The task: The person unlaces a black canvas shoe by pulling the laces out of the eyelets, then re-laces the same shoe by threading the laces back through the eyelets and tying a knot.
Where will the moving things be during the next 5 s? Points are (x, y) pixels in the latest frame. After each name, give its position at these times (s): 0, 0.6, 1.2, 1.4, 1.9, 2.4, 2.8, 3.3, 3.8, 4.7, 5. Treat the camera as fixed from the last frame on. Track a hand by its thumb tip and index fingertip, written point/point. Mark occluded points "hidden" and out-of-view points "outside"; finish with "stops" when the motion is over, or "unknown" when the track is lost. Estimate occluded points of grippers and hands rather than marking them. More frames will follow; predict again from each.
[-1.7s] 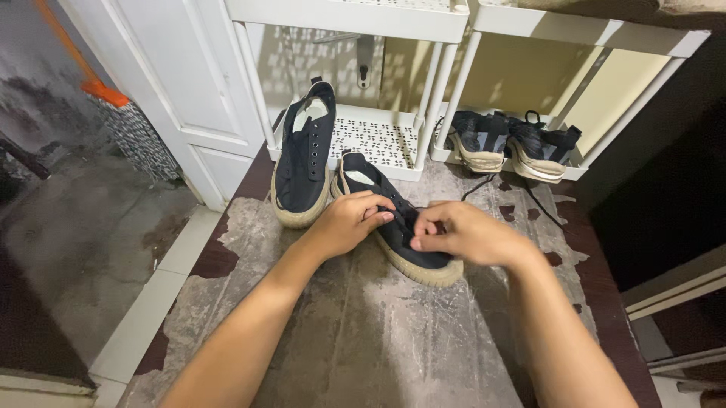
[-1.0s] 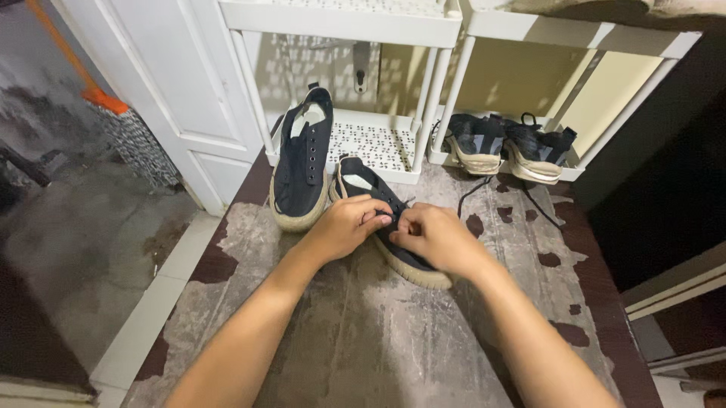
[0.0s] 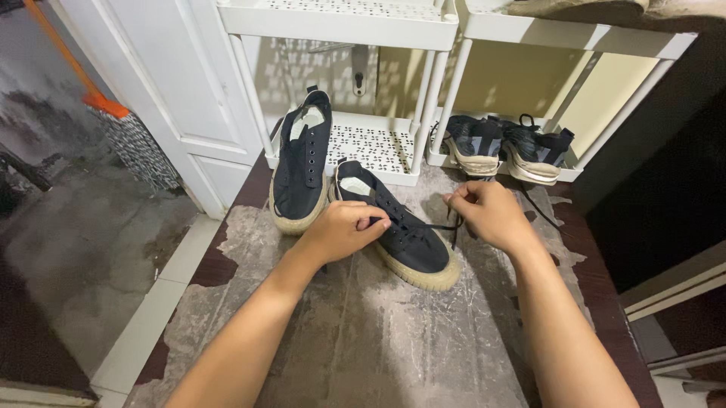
black shoelace: (436, 227) (396, 216) (396, 214) (400, 215) (405, 215) (399, 217) (402, 218) (407, 224) (401, 221) (401, 220) (416, 230)
left hand: (386, 225)/(387, 217) (383, 198)/(384, 209) (340, 176)/(315, 158) (371, 189)/(367, 183) (386, 197)/(372, 205) (392, 207)/(386, 208) (393, 207)/(386, 208) (392, 207)/(384, 208) (393, 210)/(384, 209) (393, 212)/(385, 215) (393, 215)/(387, 216)
right hand: (447, 198)/(459, 210) (413, 199)/(408, 205) (408, 222)/(414, 223) (411, 218)/(416, 220) (421, 216)/(417, 219) (407, 216)/(417, 217) (417, 223)/(421, 219) (424, 234)/(424, 238) (409, 218)/(417, 217) (408, 218)/(414, 213) (439, 236)/(440, 236)

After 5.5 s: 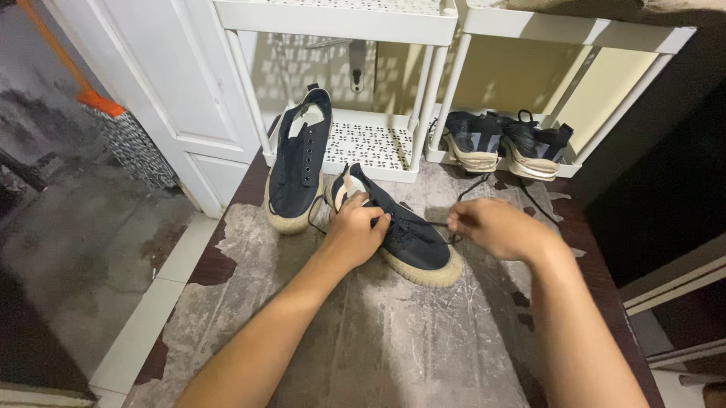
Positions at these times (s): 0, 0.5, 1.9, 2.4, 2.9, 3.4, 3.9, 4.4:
black shoelace: (429, 224) (401, 215) (434, 206) (403, 221) (423, 206) (417, 204) (424, 200) (395, 215)
left hand: (389, 216)/(385, 213) (388, 214)/(383, 211) (388, 209)/(385, 213) (389, 209)/(385, 212) (387, 209)/(384, 212) (389, 211)/(383, 211) (398, 243)/(383, 224) (385, 206)/(380, 204)
right hand: (456, 227)/(454, 226) (412, 218)/(410, 210) (465, 198)/(468, 209) (409, 215)/(414, 197) (439, 201)/(440, 198) (427, 204)/(428, 187) (445, 188)/(449, 171) (399, 235)/(402, 230)

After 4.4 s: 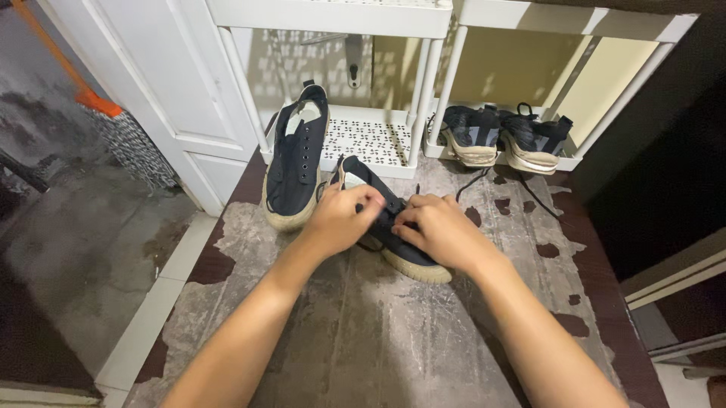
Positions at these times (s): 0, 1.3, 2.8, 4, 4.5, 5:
black shoelace: (394, 212) (397, 212) (407, 216) (416, 219) (396, 214) (410, 221)
left hand: (383, 203)/(378, 201) (386, 224)/(386, 212) (384, 226)/(379, 217) stops
right hand: (398, 233)/(400, 227) (416, 225)/(407, 220) (418, 227)/(423, 229) (437, 235)/(442, 232) (393, 233)/(408, 224) (430, 239)/(434, 232)

